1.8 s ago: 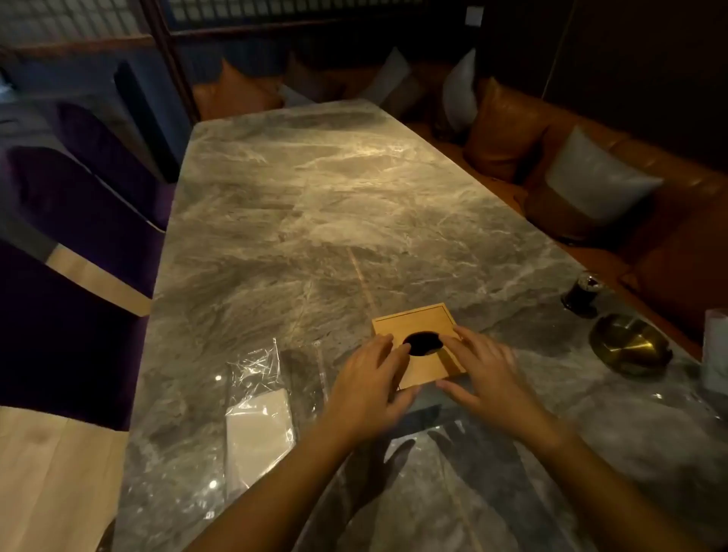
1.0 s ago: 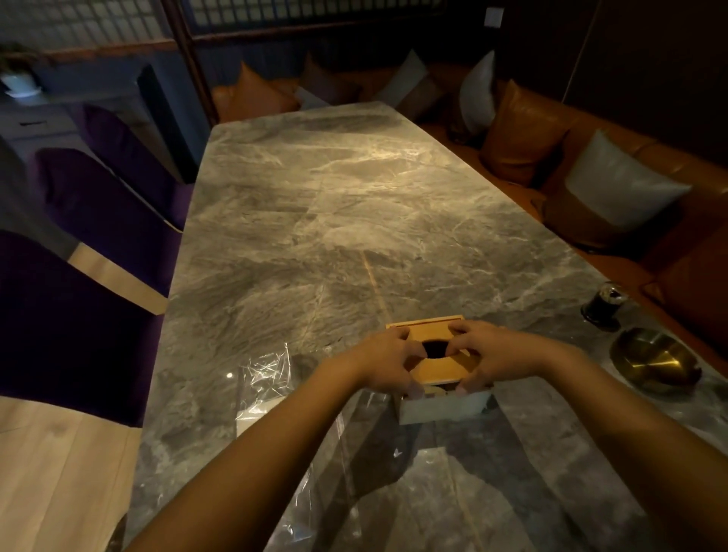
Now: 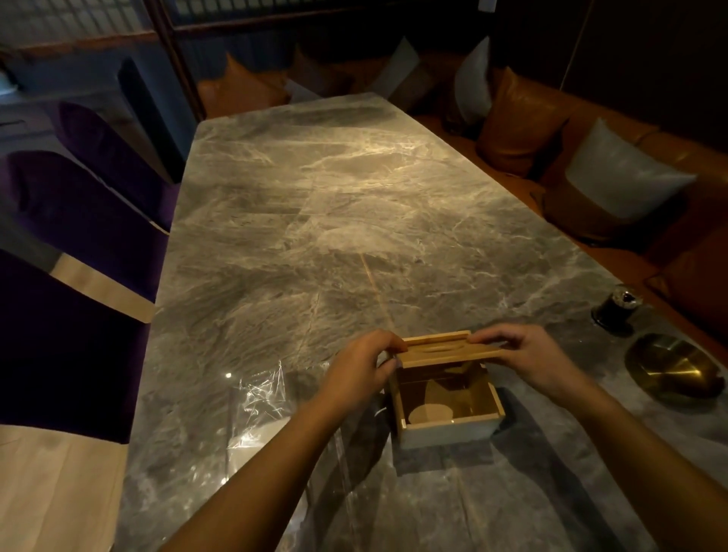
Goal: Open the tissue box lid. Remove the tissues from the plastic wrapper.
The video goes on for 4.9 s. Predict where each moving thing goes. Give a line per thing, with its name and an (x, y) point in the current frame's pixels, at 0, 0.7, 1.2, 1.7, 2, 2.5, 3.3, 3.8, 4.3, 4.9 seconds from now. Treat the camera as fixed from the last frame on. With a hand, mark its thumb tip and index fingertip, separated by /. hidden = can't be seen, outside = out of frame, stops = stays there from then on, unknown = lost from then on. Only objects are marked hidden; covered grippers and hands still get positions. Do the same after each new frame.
wooden tissue box with hinged lid: (446, 394) (444, 390) (439, 390) (417, 396) stops
stack of white tissues: (257, 450) (257, 450) (257, 450) (257, 450) (257, 450) (250, 477) (171, 526) (162, 523) (155, 497) (173, 542)
clear plastic wrapper: (273, 444) (273, 444) (273, 444) (273, 444) (273, 444) (269, 482) (220, 515) (217, 511) (217, 503) (227, 501)
left hand: (400, 355)/(408, 342) (400, 334)/(404, 333) (380, 329)/(382, 324) (288, 383)/(283, 366) (288, 454)/(279, 428) (313, 501)/(292, 494) (123, 533)/(126, 530) (232, 486)/(192, 448) (176, 492)/(161, 465) outside
right hand: (477, 351)/(466, 339) (457, 316)/(462, 326) (467, 311)/(463, 313) (314, 411)/(311, 388) (303, 474)/(301, 447) (319, 482)/(317, 456) (318, 478)/(315, 453) (249, 524)/(272, 491) (274, 503)/(288, 468) (308, 437)/(290, 422)

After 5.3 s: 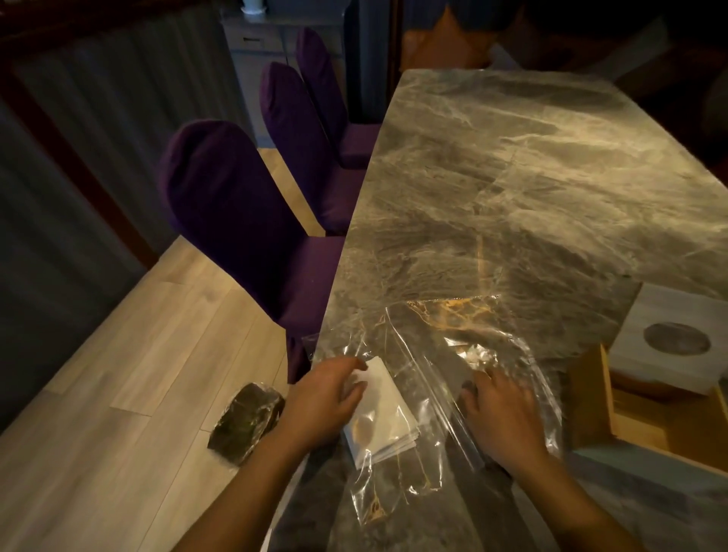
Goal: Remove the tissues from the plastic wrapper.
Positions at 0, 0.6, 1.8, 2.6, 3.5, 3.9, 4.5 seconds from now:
stack of white tissues: (379, 414) (391, 457) (460, 489) (443, 493) (449, 450) (455, 386) (445, 387)
clear plastic wrapper: (427, 398) (404, 406) (426, 408) (426, 427) (430, 391) (436, 365) (434, 380)
left hand: (368, 377)/(371, 357) (397, 447)/(389, 389) (443, 497)/(433, 440) (357, 482)/(345, 490) (346, 418)/(351, 436) (345, 355)/(355, 370) (332, 377)/(353, 370)
right hand: (466, 383)/(466, 374) (447, 362)/(458, 334) (516, 483)/(526, 459) (529, 513)/(538, 534) (522, 437)/(532, 457) (532, 368)/(543, 389) (556, 403)/(540, 408)

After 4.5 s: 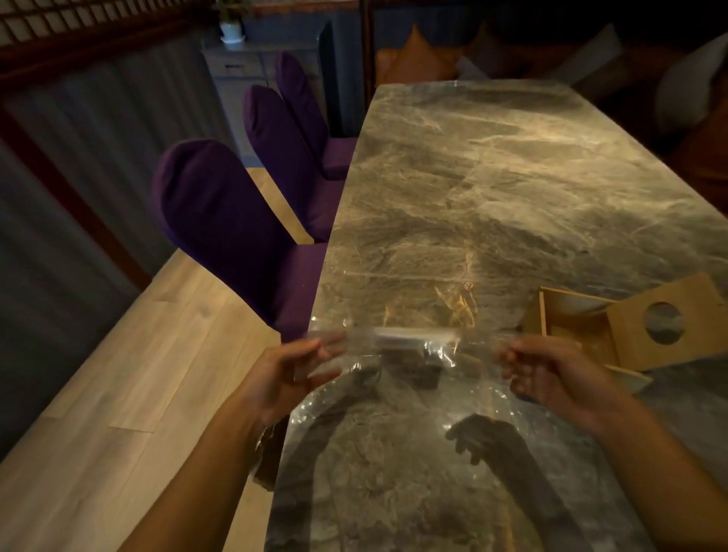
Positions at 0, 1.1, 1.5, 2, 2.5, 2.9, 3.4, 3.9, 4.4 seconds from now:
stack of white tissues: (414, 338) (413, 348) (417, 302) (419, 328) (411, 372) (410, 363) (413, 306) (414, 327) (409, 338)
clear plastic wrapper: (409, 341) (407, 345) (413, 321) (414, 342) (400, 412) (405, 396) (409, 340) (407, 372) (400, 405)
left hand: (320, 345)/(339, 343) (333, 342)/(337, 348) (324, 288)/(337, 297) (326, 312)/(345, 317) (326, 421)/(330, 419) (332, 374)/(334, 383) (328, 299)/(340, 304) (328, 331)/(328, 340) (324, 382)/(324, 393)
right hand: (510, 346)/(497, 353) (486, 345)/(481, 349) (495, 288)/(504, 299) (500, 309)/(484, 316) (484, 421)/(476, 422) (474, 376)/(468, 382) (485, 298)/(485, 309) (486, 322)/(484, 334) (472, 409)/(479, 423)

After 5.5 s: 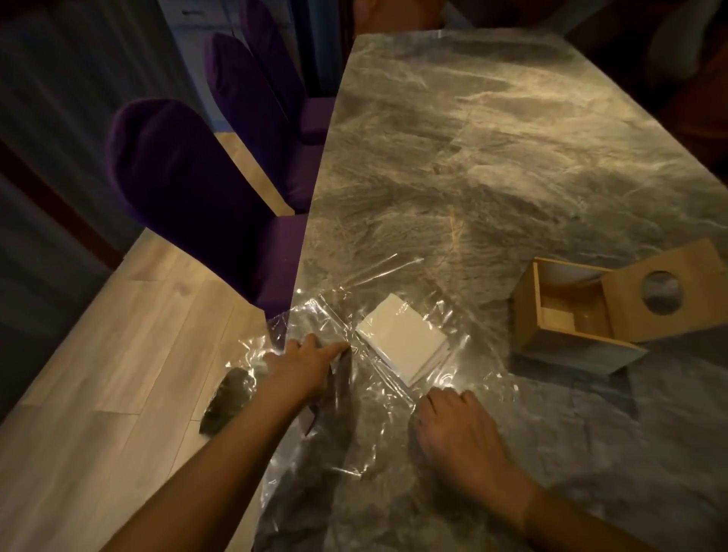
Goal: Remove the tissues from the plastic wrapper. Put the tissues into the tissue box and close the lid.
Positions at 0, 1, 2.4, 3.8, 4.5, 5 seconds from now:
stack of white tissues: (402, 338) (402, 380) (403, 380) (480, 325) (458, 335) (472, 329)
clear plastic wrapper: (370, 370) (379, 379) (361, 377) (345, 371) (338, 361) (338, 361)
left hand: (326, 391)/(348, 337) (370, 349)/(374, 329) (374, 375)/(369, 342) (405, 310)/(402, 325) (437, 318)/(443, 315) (444, 311)/(451, 306)
right hand: (425, 436)/(429, 429) (433, 397)/(433, 391) (400, 357)/(418, 352) (477, 313)/(472, 293) (469, 330)/(458, 314) (501, 327)/(506, 316)

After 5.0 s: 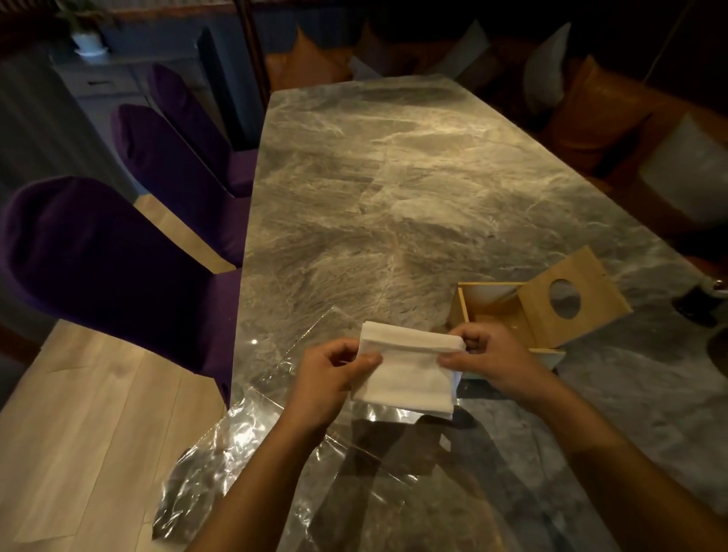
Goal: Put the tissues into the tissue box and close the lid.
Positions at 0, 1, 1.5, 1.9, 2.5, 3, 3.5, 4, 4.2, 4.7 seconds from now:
wooden tissue box with hinged lid: (508, 321) (519, 352) (535, 368) stops
stack of white tissues: (408, 369) (445, 342) (533, 347) (608, 334) (596, 350) (567, 360) (554, 366) (557, 369) (561, 375) (545, 369)
left hand: (379, 357)/(384, 351) (397, 344)/(401, 345) (460, 356)/(460, 352) (512, 348)/(510, 345) (507, 349)/(514, 351) (508, 349)/(493, 338) (496, 356)/(483, 350) (505, 389)/(514, 367) (531, 392)/(523, 380) (507, 381)/(501, 372)
right hand: (435, 360)/(436, 349) (497, 393)/(503, 399) (567, 416)/(560, 414) (597, 315)/(557, 323) (573, 355)/(575, 352) (552, 351)/(554, 347) (547, 369)/(546, 365) (553, 388)/(554, 373) (534, 380)/(524, 372) (528, 390)/(527, 388)

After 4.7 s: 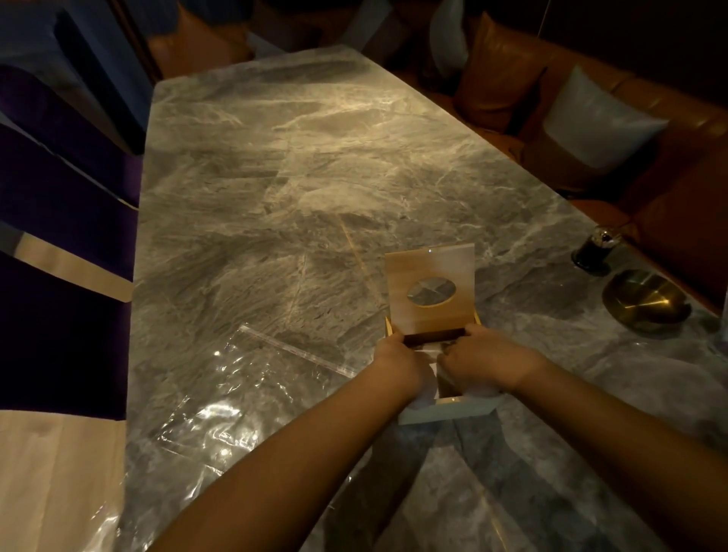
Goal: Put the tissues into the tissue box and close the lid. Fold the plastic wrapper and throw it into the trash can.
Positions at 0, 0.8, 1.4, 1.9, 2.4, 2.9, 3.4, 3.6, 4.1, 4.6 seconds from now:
clear plastic wrapper: (235, 435) (235, 435) (235, 435) (235, 435) (235, 435) (235, 435) (235, 435) (235, 435) (254, 458) (290, 455)
left hand: (423, 375)/(420, 364) (437, 381)/(416, 384) (393, 302)/(384, 267) (391, 319)/(401, 299) (392, 335)/(402, 333) (431, 364)/(421, 320) (419, 368)/(413, 324) (379, 370)/(374, 337) (229, 451)/(225, 419) (287, 528)/(280, 484)
right hand: (445, 380)/(446, 375) (440, 379)/(461, 375) (470, 301)/(468, 298) (473, 311)/(469, 289) (481, 332)/(479, 328) (446, 366)/(440, 317) (439, 360)/(438, 315) (422, 343)/(424, 324) (276, 443)/(273, 396) (269, 441)/(263, 395)

